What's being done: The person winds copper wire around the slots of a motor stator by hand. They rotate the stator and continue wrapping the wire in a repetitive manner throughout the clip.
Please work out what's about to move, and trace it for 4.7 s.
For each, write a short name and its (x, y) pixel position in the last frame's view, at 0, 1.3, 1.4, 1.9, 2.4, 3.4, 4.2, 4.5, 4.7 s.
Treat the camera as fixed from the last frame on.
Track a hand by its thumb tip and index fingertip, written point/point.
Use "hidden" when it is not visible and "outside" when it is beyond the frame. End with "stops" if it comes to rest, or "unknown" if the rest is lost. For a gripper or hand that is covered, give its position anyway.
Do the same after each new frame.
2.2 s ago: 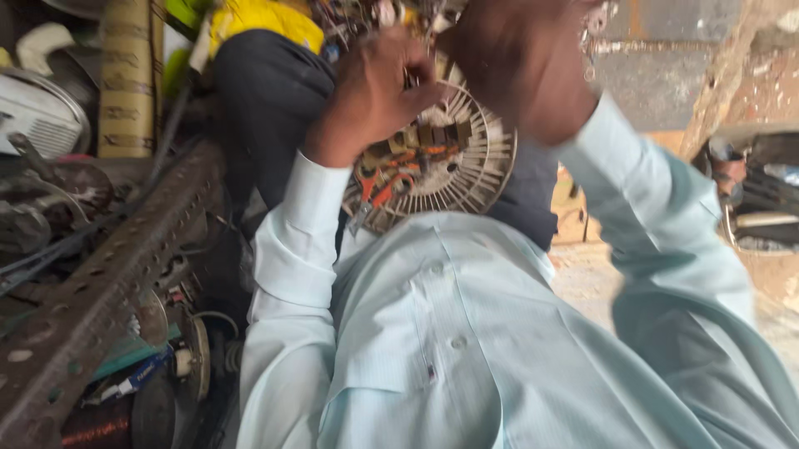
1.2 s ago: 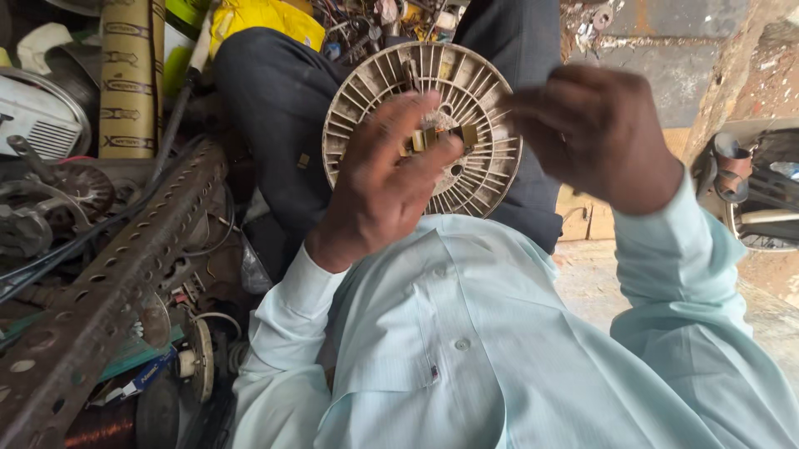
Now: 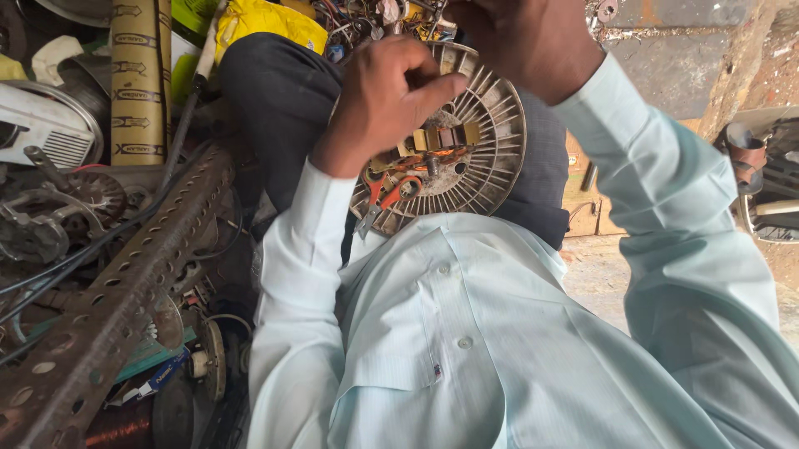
thin copper wire: hidden (504, 143) (474, 101) (496, 134) (450, 192) hidden (450, 199) (457, 69) (457, 77)
left hand: (445, 84)/(426, 84) (445, 158)/(459, 142) (442, 161)/(450, 151) (446, 152)/(450, 130) (427, 118)/(430, 108) (442, 95)/(425, 86) (414, 107)/(416, 100) (441, 148)/(437, 140) (431, 102)/(424, 92)
right hand: (460, 30)/(456, 17) (513, 148)/(513, 141) (483, 102)/(491, 93) (500, 156)/(495, 147) (470, 185)/(470, 180) (454, 69)/(450, 59) (476, 201)/(464, 190) (462, 78)/(463, 70) (454, 129)/(455, 121)

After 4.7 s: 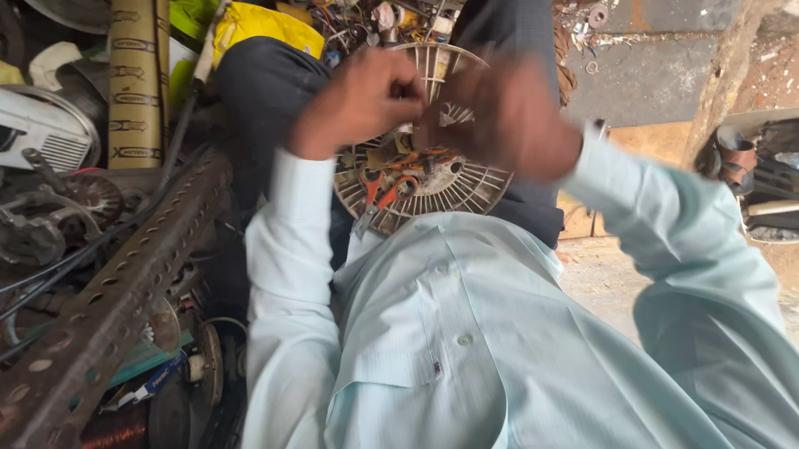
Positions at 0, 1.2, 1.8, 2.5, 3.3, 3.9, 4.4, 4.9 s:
motor stator with copper coils and yellow insulation: (409, 150) (431, 151) (424, 149) (444, 143) (445, 154) (449, 175) (438, 165) (428, 191)
round cream plastic grille: (422, 142) (422, 142) (422, 142) (422, 142) (422, 142) (422, 142) (427, 183) (423, 207)
thin copper wire: (452, 86) (454, 125) (473, 113) (457, 99) hidden hidden hidden hidden
left hand: (428, 108)/(421, 99) (438, 177)/(436, 166) (447, 171)/(456, 160) (448, 163)/(453, 153) (440, 194)/(436, 182) (447, 178)/(445, 167) (445, 105)/(430, 79) (443, 131)/(424, 101)
right hand: (450, 135)/(451, 127) (456, 123)/(453, 118) (479, 122)/(482, 111) (468, 108)/(471, 97) (472, 67)/(475, 58) (459, 183)/(460, 151) (459, 190)/(455, 162) (454, 213)/(453, 190)

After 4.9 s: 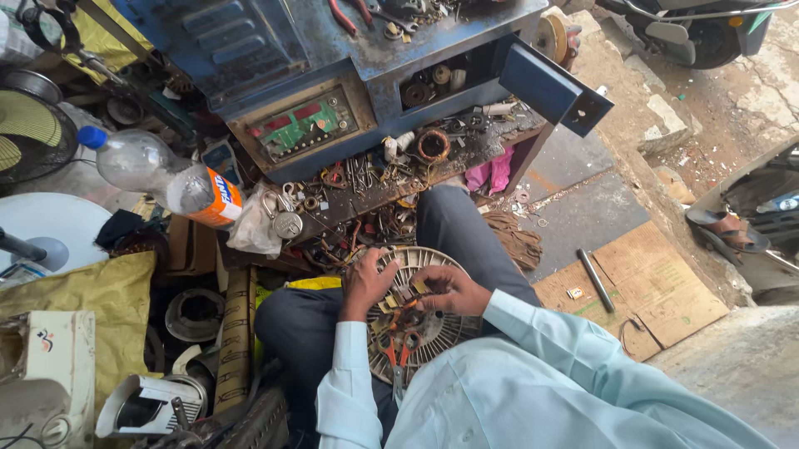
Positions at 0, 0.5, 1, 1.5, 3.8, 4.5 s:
round cream plastic grille: (415, 317) (414, 297) (418, 308) (417, 311) (401, 260) (401, 260)
left hand: (397, 259)/(382, 250) (397, 254)/(382, 248) (400, 258)/(385, 251) (406, 260)/(390, 251) (336, 261)/(324, 264) (367, 262)/(345, 235)
right hand: (422, 304)/(413, 289) (418, 304)/(407, 284) (529, 96)/(549, 64) (531, 101)/(548, 86) (447, 206)/(443, 194) (425, 234)/(421, 224)

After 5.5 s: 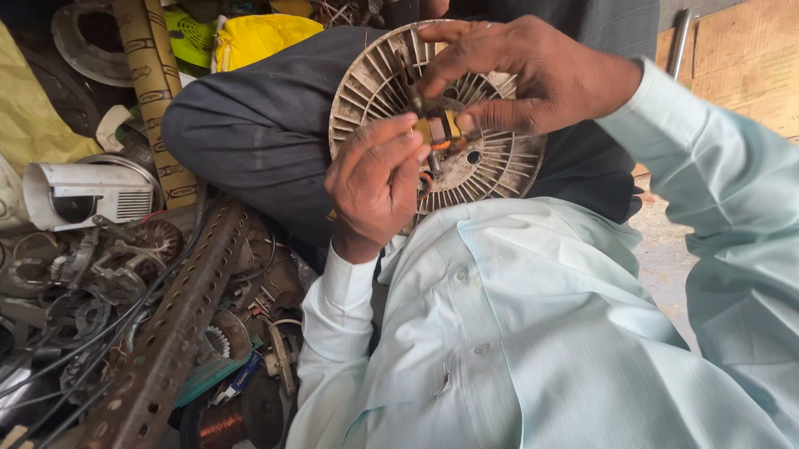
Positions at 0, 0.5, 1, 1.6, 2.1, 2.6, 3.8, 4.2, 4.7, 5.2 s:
motor stator with copper coils and yellow insulation: (434, 130) (433, 152) (431, 145) (390, 179) (390, 179) (390, 179) (390, 179) (402, 174) (404, 179) (421, 173)
thin copper wire: hidden hidden (473, 151) (470, 203) hidden hidden hidden (437, 86) (487, 125) hidden
left hand: (423, 145)/(411, 136) (434, 173)/(423, 158) (453, 167)/(452, 158) (399, 143)/(401, 127) (422, 119)/(415, 104) (417, 112)/(399, 100) (438, 77)/(412, 75) (421, 190)/(413, 189) (453, 189)/(444, 180) (416, 159)/(424, 145)
right hand: (469, 126)/(440, 104) (466, 150)/(415, 121) (497, 162)/(494, 154) (493, 203)/(476, 199) (454, 156)/(451, 148) (432, 75)/(426, 68) (450, 48)/(451, 39) (436, 97)/(439, 85) (493, 135)/(489, 128) (513, 188)/(494, 183)

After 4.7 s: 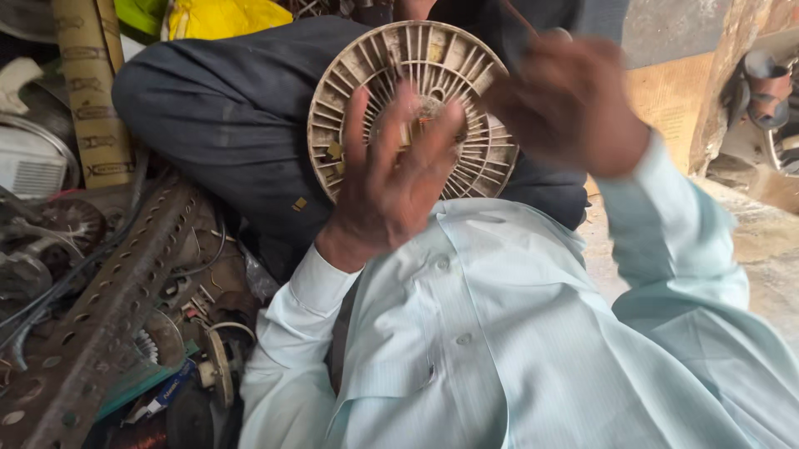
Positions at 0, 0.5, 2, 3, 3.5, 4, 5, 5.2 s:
motor stator with copper coils and yellow insulation: (418, 131) (441, 126) (441, 126) (410, 141) (426, 127) (426, 142) stops
thin copper wire: (482, 100) hidden hidden (477, 83) (467, 126) (457, 167) hidden hidden
left hand: (458, 153)/(451, 143) (424, 116)/(436, 101) (426, 63)/(405, 61) (450, 157)/(454, 146) (414, 130)/(414, 120) (401, 80)/(400, 71) (422, 56)/(411, 41) (417, 84)/(417, 65)
right hand: (486, 111)/(484, 102) (502, 166)/(486, 158) outside (490, 90)/(491, 75) (503, 158)/(486, 148) (476, 153)/(464, 150) (447, 6)/outside (460, 132)/(462, 124)

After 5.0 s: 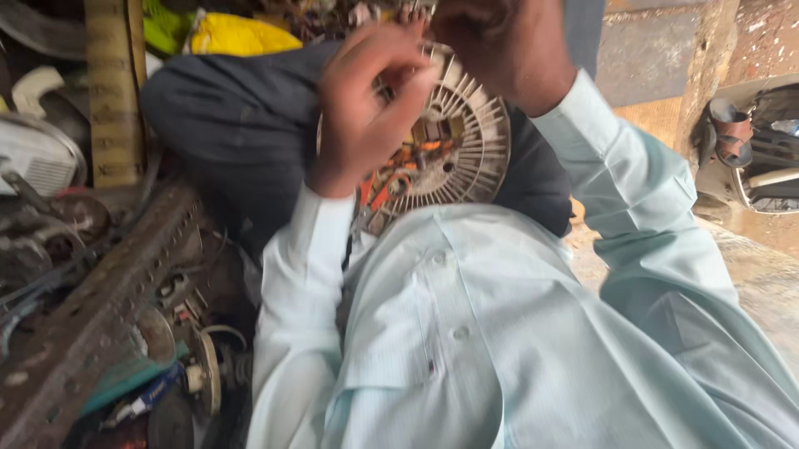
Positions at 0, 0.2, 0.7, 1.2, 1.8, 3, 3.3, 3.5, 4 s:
motor stator with copper coils and yellow insulation: (427, 135) (427, 135) (427, 135) (427, 135) (427, 135) (435, 134) (444, 137) stops
thin copper wire: hidden hidden hidden hidden hidden (463, 132) (439, 85) hidden hidden
left hand: (419, 87)/(410, 75) (415, 112)/(415, 96) (426, 101)/(419, 95) (429, 104)/(422, 101) (427, 100)/(415, 92) (443, 164)/(436, 165) (426, 159)/(423, 159) (441, 112)/(424, 106) (428, 95)/(418, 91)
right hand: (439, 51)/(439, 44) (451, 154)/(453, 147) (444, 95)/(438, 93) (437, 52)/(442, 45) unknown

